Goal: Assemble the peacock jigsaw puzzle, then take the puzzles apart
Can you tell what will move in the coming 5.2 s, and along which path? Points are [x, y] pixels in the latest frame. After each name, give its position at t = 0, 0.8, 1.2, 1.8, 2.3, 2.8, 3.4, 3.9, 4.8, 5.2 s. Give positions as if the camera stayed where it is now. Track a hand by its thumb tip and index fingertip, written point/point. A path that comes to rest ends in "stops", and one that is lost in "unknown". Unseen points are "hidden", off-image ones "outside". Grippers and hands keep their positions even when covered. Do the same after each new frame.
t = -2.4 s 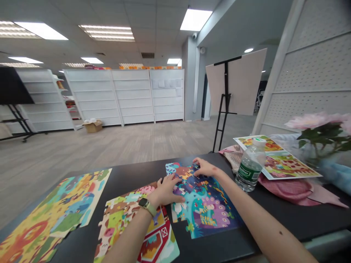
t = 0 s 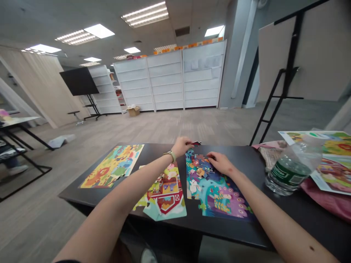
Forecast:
peacock jigsaw puzzle: [213, 188] [213, 188] [213, 188] [213, 188] [219, 187] [218, 184] [217, 186] [220, 188] [219, 184] [218, 183]
left hand: [193, 146]/[194, 146] [201, 151]/[204, 153] [211, 169]/[213, 167] [228, 181]/[217, 165] [205, 167]/[202, 164] [207, 196]/[207, 176] [216, 193]/[222, 165] [200, 191]/[206, 169] [195, 175]/[199, 158] [192, 170]/[196, 164]
right hand: [209, 159]/[205, 158] [215, 160]/[210, 150] [213, 172]/[211, 169] [230, 170]/[231, 171] [237, 179]/[238, 176] [234, 176]/[233, 175] [229, 184]/[224, 181] [223, 208]/[217, 197] [214, 198]/[206, 192] [213, 198]/[205, 192]

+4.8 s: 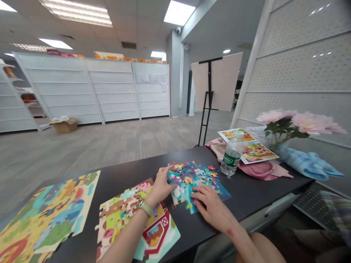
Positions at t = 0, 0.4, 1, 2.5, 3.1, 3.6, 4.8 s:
peacock jigsaw puzzle: [196, 184] [196, 184] [197, 184] [195, 183] [196, 188] [196, 188] [200, 196]
left hand: [175, 184]/[174, 166] [171, 180]/[174, 173] [180, 194]/[176, 186] [179, 198]/[184, 185] [172, 216]/[169, 194] [144, 236]/[137, 203] [190, 218]/[199, 218]
right hand: [197, 199]/[189, 197] [197, 200]/[188, 197] [199, 198]/[194, 194] [198, 199]/[193, 198] [207, 178]/[206, 171] [200, 236]/[191, 218] [217, 191]/[211, 188]

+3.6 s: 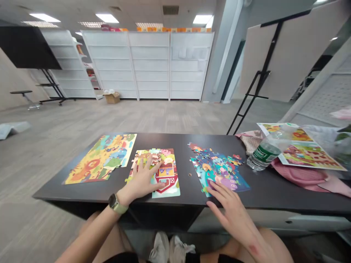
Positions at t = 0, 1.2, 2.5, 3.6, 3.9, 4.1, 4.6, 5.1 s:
peacock jigsaw puzzle: [216, 169] [217, 174] [214, 169] [217, 166] [215, 166] [216, 164] [214, 162] [217, 163]
left hand: [164, 185]/[162, 163] [203, 188]/[212, 190] [215, 195]/[221, 186] [213, 177]/[215, 167] [204, 175]/[207, 157] [205, 175]/[207, 161] [198, 161]/[200, 151] [199, 165]/[203, 157]
right hand: [209, 203]/[204, 188] [237, 176]/[231, 172] [232, 184]/[228, 186] [236, 174]/[230, 172] [238, 166]/[234, 166] [256, 168]/[250, 164] [223, 177]/[219, 170] [217, 170]/[213, 163]

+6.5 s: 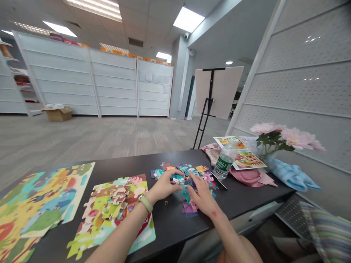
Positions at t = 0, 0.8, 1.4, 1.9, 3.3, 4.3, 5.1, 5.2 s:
stack of peacock puzzle pieces: hidden hidden hidden hidden [167, 171] [152, 161] [159, 164] [151, 161]
purple and teal puzzle section: [190, 207] [181, 210] [178, 209] [177, 205] [179, 245] hidden hidden hidden
left hand: [181, 188]/[184, 177] [182, 199]/[184, 185] [181, 200]/[188, 186] [169, 210]/[171, 193] [173, 174]/[173, 173] [152, 155]/[149, 153] [160, 158]/[154, 155] [152, 157]/[144, 153]
right hand: [189, 186]/[187, 174] [187, 209]/[182, 207] [185, 211]/[183, 206] [183, 200]/[180, 189] [191, 254]/[181, 244] [163, 163]/[156, 158] [166, 162]/[161, 158] [163, 169]/[159, 165]

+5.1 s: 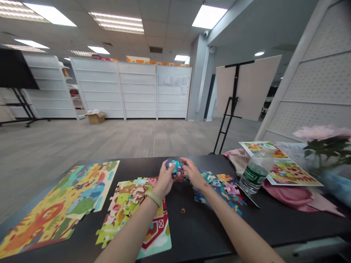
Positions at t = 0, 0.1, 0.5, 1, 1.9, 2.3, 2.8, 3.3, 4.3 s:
stack of peacock puzzle pieces: [175, 169] [167, 165] [168, 169] [168, 167] [173, 172] [176, 175] [174, 172] [178, 177] [179, 176]
left hand: [177, 163]/[171, 159] [169, 161]/[161, 156] [166, 162]/[164, 160] [174, 165]/[167, 158] [174, 168]/[171, 162] [179, 172]/[177, 165] [176, 170]/[173, 164] [179, 175]/[177, 168] [182, 176]/[178, 167]
right hand: [183, 168]/[178, 162] [180, 175]/[176, 169] [178, 179]/[178, 173] [183, 172]/[180, 167] [195, 192]/[191, 179] [195, 185]/[192, 178] [188, 190]/[190, 184] [198, 171]/[194, 166] [192, 179]/[194, 172]

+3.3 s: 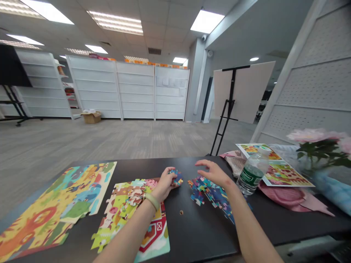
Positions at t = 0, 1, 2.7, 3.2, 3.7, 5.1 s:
stack of peacock puzzle pieces: [177, 178] [178, 178] [195, 199] [197, 200] hidden [196, 199]
left hand: [178, 176]/[175, 169] [180, 177]/[177, 168] [199, 187]/[199, 188] [200, 185]/[201, 188] unknown
right hand: [197, 172]/[193, 167] [191, 180]/[192, 173] [208, 197]/[203, 192] [207, 203]/[201, 194] outside/[238, 242] [207, 206]/[202, 190]

